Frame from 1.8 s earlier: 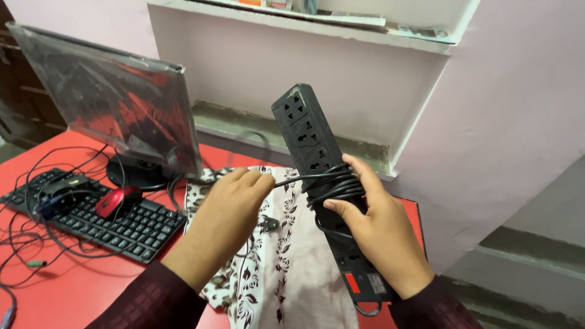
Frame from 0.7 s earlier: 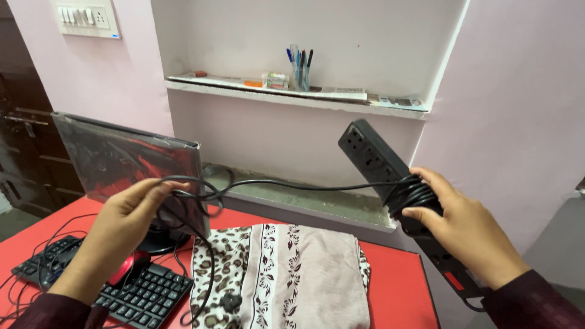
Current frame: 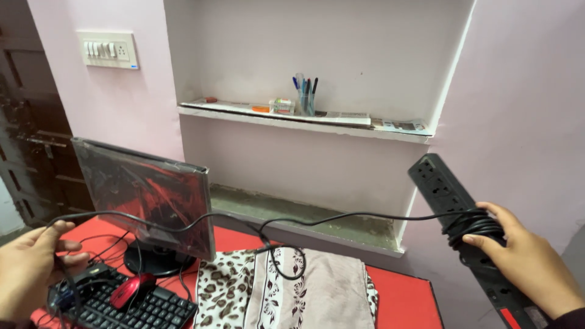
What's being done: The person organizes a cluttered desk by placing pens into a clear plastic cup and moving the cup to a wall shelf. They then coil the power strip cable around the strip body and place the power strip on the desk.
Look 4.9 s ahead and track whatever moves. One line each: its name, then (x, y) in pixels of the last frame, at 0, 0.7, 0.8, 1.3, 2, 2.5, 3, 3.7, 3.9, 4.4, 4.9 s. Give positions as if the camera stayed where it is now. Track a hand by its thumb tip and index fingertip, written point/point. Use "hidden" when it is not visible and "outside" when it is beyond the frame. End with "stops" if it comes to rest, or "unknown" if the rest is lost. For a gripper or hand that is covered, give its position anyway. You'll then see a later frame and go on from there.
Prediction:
black power strip with cord: (471, 233) (428, 219) (415, 215) (407, 200) (478, 217) (543, 222) (558, 226) (511, 215) (495, 220) (405, 235) (373, 250)
left hand: (64, 225)/(76, 227) (190, 280)/(209, 267) (207, 280)/(231, 268) (324, 299)/(307, 263) (222, 241)/(227, 214) (140, 227)/(139, 206) (111, 222)/(112, 211) (151, 265)/(167, 247) (160, 261)/(177, 253) (355, 268)/(352, 245) (315, 238)/(333, 234)
right hand: (470, 239)/(484, 214) (418, 215)/(429, 187) (407, 212)/(417, 182) (410, 191)/(415, 162) (484, 206)/(490, 189) (545, 211)/(567, 196) (570, 216)/outside (519, 205)/(530, 189) (499, 211)/(510, 191) (409, 231)/(417, 202) (394, 235)/(374, 219)

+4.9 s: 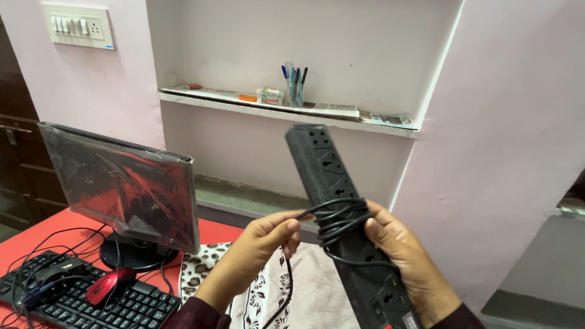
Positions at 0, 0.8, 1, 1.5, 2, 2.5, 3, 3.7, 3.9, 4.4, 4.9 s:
black power strip with cord: (349, 233) (288, 233) (278, 223) (309, 202) (365, 190) (333, 212) (311, 246) (293, 273) (274, 269) (308, 259) (360, 256)
left hand: (294, 222)/(312, 219) (270, 202)/(279, 210) (262, 191)/(263, 207) (298, 201)/(299, 195) (284, 237)/(291, 242) (274, 215)/(286, 217) (271, 231)/(294, 241) (276, 255)/(277, 255) (278, 253)/(255, 257) (291, 256)/(286, 257) (274, 301)/(285, 299)
right hand: (369, 219)/(351, 205) (354, 258)/(340, 261) (337, 255)/(351, 226) (318, 268)/(341, 202) (357, 236)/(360, 213) (374, 268)/(316, 257) (354, 298)/(296, 270) (356, 316)/(336, 319) (354, 311)/(353, 294) (313, 327)/(336, 275) (353, 295)/(360, 274)

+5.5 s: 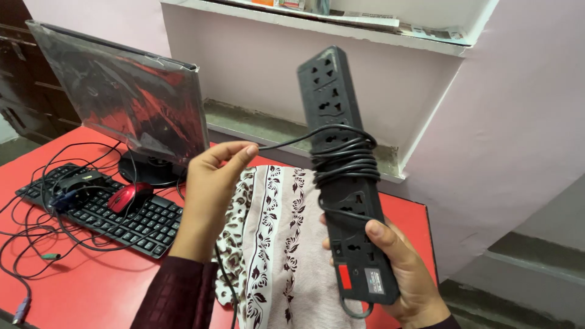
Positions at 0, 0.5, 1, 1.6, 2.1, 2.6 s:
black power strip with cord: (347, 178) (343, 177) (338, 189) (325, 196) (290, 177) (305, 166)
left hand: (254, 148)/(257, 145) (287, 173)/(294, 178) (287, 171)/(300, 182) (283, 176)/(323, 171) (270, 161)/(271, 160) (311, 161)/(277, 166)
right hand: (372, 220)/(337, 210) (384, 229)/(326, 222) (397, 228)/(320, 230) (362, 243)/(315, 223) (371, 220)/(356, 213) (308, 232)/(343, 179)

